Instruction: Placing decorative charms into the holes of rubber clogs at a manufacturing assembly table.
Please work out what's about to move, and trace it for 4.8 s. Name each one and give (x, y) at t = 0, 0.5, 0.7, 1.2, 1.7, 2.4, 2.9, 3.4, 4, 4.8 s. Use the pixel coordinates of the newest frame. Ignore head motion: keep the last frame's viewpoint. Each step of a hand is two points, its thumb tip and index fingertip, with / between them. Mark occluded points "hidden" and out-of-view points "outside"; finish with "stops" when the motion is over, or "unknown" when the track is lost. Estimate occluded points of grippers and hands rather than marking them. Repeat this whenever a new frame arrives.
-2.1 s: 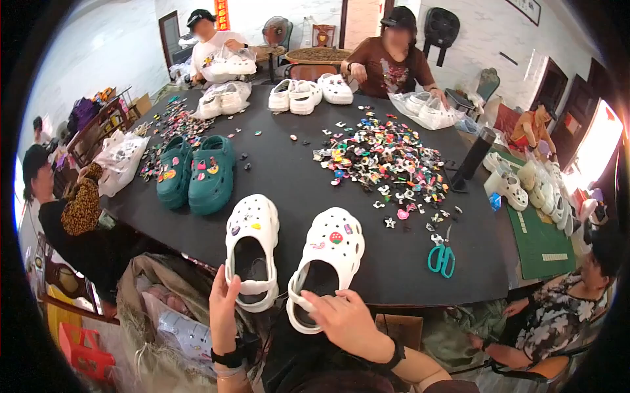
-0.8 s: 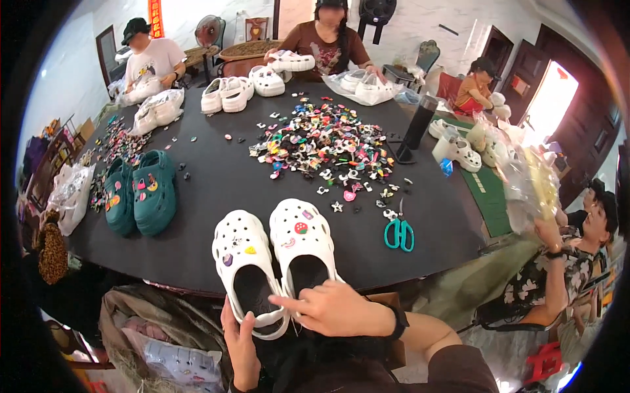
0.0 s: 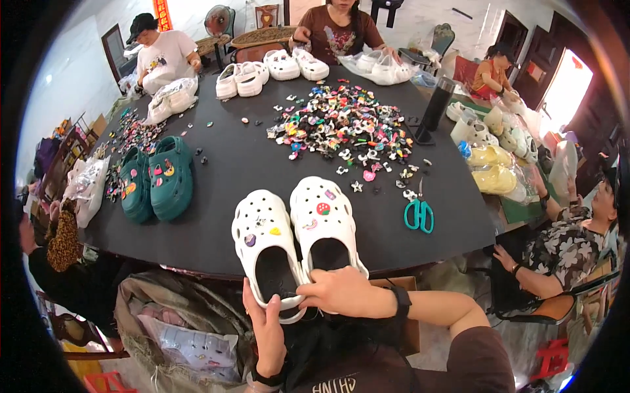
white clog with star and purple charms: (267, 251) (271, 254) (273, 261) (276, 259) (276, 259) (440, 207) (505, 133) (492, 155) stops
white clog with strawberry charm: (326, 231) (337, 239) (338, 241) (338, 242) (344, 239) (511, 218) (539, 142) (508, 176) stops
left hand: (272, 299)/(248, 279) (291, 318)/(255, 291) (292, 321)/(259, 296) (292, 326)/(261, 298) (281, 320)/(260, 296) (296, 301)/(294, 286) (290, 301)/(284, 287) (239, 278)/(234, 265) (199, 240)/(191, 226) (166, 134)/(136, 134)
right hand: (304, 307)/(304, 294) (321, 323)/(322, 311) (322, 323)/(319, 311) (322, 326)/(317, 314) (316, 327)/(321, 314) (487, 256)/(494, 250) (516, 144)/(516, 140) (426, 210)/(422, 207) (426, 216)/(423, 209) (419, 220)/(418, 214)

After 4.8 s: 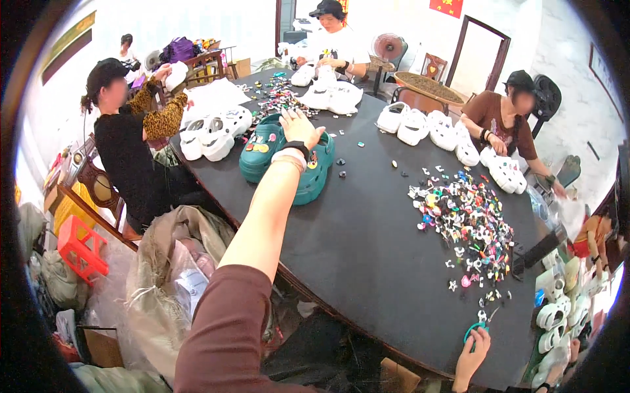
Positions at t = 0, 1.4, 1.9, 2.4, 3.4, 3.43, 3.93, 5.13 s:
teal clog with white cartoon charms: (261, 149) (377, 184) (411, 255) (405, 254) (405, 254) (405, 254) (398, 261) (385, 309)
teal clog with brown dog charm: (311, 169) (344, 229) (351, 247) (345, 246) (351, 246) (351, 247) (345, 249) (334, 266)
round yellow and pink charm: (399, 213) (399, 213) (399, 213) (399, 213) (399, 213) (399, 213) (401, 221) (382, 295)
left hand: (323, 129)/(295, 108) (344, 205)/(345, 191) (394, 252)/(419, 236) (348, 249)/(378, 230) (363, 305)/(369, 273) (364, 304)/(370, 273) (351, 304)/(355, 288) (365, 324)/(366, 313)
right hand: (472, 340)/(475, 335) (469, 336)/(470, 332) (471, 337)/(471, 333) (471, 337)/(472, 332) (467, 324)/(471, 313) (463, 318)/(465, 305) (409, 282)/(407, 264) (371, 360)/(384, 349)

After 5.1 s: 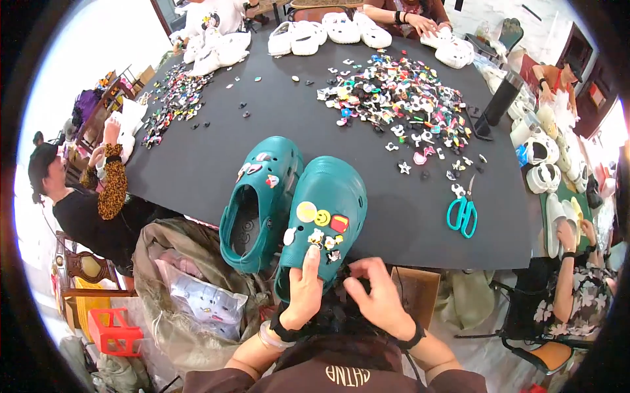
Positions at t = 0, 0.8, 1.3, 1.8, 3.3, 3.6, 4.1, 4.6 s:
teal clog with white cartoon charms: (323, 224) (318, 225) (326, 228) (331, 229) stops
red and yellow fries charm: (339, 224) (339, 234) (353, 238) (360, 237) (352, 238) (351, 240) (359, 243) hidden
round yellow and pink charm: (307, 211) (302, 230) (318, 233) (326, 231) (320, 231) (318, 235) (326, 235) (327, 229)
yellow smiley charm: (322, 218) (323, 234) (338, 237) (343, 236) (336, 235) (334, 236) (341, 241) (342, 234)
left hand: (312, 249)/(315, 236) (318, 265)/(311, 243) (331, 267)/(324, 247) (336, 268)/(326, 244) (327, 268)/(322, 243) (310, 260)/(332, 239) (311, 259)/(333, 236) (316, 254)/(331, 232)
right hand: (343, 284)/(354, 267) (338, 242)/(349, 252) (334, 252)/(355, 256) (359, 244)/(361, 255) (395, 248)/(381, 251) (351, 260)/(373, 251) (340, 245)/(371, 238) (388, 223)/(382, 221)

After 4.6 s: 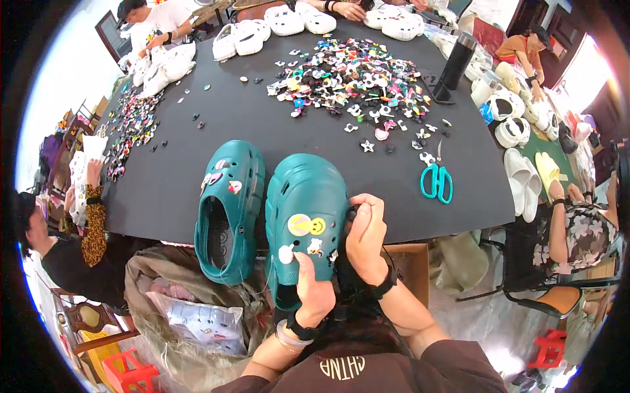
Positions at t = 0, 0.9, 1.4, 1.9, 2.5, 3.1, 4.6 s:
teal clog with white cartoon charms: (306, 222) (338, 241) (343, 231) (339, 230) (338, 236) (334, 231) (335, 196)
round yellow and pink charm: (299, 224) (369, 235) (374, 227) (380, 220) hidden hidden (382, 256)
yellow smiley charm: (317, 226) hidden hidden (369, 222) (383, 220) hidden (388, 245)
left hand: (295, 252)/(305, 226) (360, 270)/(354, 239) (347, 251)/(352, 231) (325, 240)/(344, 226) (361, 248)/(364, 233) (339, 245)/(348, 226) (190, 201)/(213, 198)
right hand: (361, 205)/(354, 204) (351, 242)/(381, 226) (380, 221)/(390, 215) (395, 213)/(386, 209) (383, 222)/(387, 225) (388, 217)/(388, 213) (397, 220)/(373, 240)

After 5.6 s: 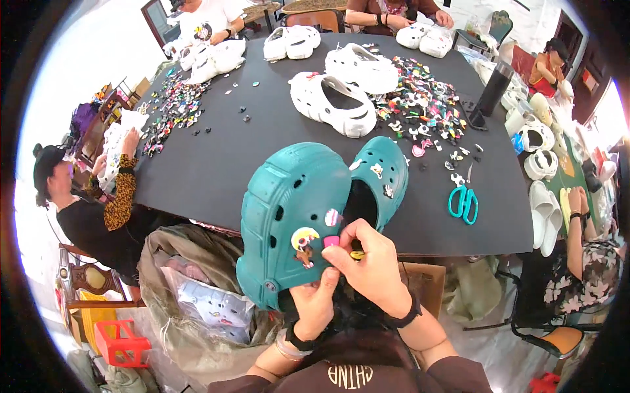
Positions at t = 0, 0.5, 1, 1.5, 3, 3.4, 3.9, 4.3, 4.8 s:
teal clog with brown dog charm: (293, 221) (299, 216) (297, 207) (296, 211) (300, 233) (298, 228) (300, 224) stops
yellow crescent moon charm: (305, 237) (302, 244) (286, 229) (292, 219) hidden (369, 229) hidden hidden hidden
round pink striped charm: (333, 217) (333, 227) (316, 217) (323, 208) (348, 220) (337, 208) (342, 203) (355, 214) (351, 214)
left hand: (330, 268)/(307, 241) (303, 264)/(309, 240) (287, 246)/(302, 227) (297, 245)/(299, 227) (339, 275)/(337, 250) (333, 259)/(316, 230) (311, 248)/(317, 218) (300, 251)/(308, 216) (295, 252)/(302, 219)
right hand: (324, 250)/(346, 245) (323, 249)/(339, 249) (340, 240)/(337, 238) (391, 222)/(379, 237) (357, 236)/(354, 235) (382, 215)/(360, 223) (365, 200)/(358, 215) (338, 202)/(349, 212) (352, 202)/(351, 209)

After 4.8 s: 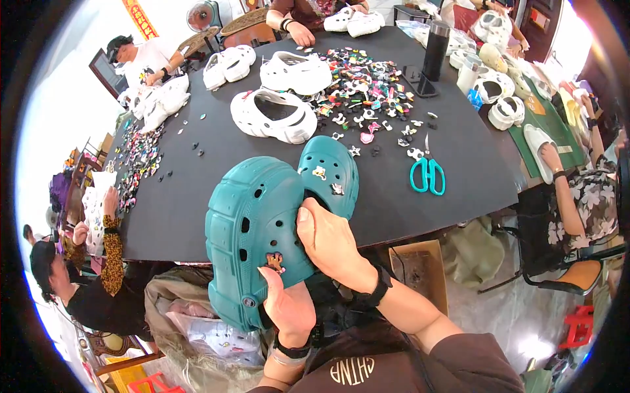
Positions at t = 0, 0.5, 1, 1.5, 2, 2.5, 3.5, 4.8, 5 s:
teal clog with brown dog charm: (256, 241) (256, 227) (253, 234) (247, 237) (249, 236) (249, 236) (248, 236) (256, 241) (256, 242)
small white and yellow charm: hidden hidden hidden hidden hidden hidden (417, 137) (263, 244) (271, 238)
left hand: (259, 270)/(260, 237) (239, 257)/(250, 230) (247, 250)/(252, 227) (231, 258)/(241, 234) (232, 257)/(234, 234) (232, 257)/(235, 234) (233, 258)/(246, 235) (290, 266)/(285, 253) (294, 263)/(289, 249)
right hand: (299, 210)/(304, 216) (306, 209)/(302, 219) (404, 142)/(391, 171) (422, 120)/(398, 130) (426, 129)/(404, 131) (409, 149)/(398, 138) (419, 140)/(415, 142) (265, 248)/(269, 240) (274, 241)/(277, 228)

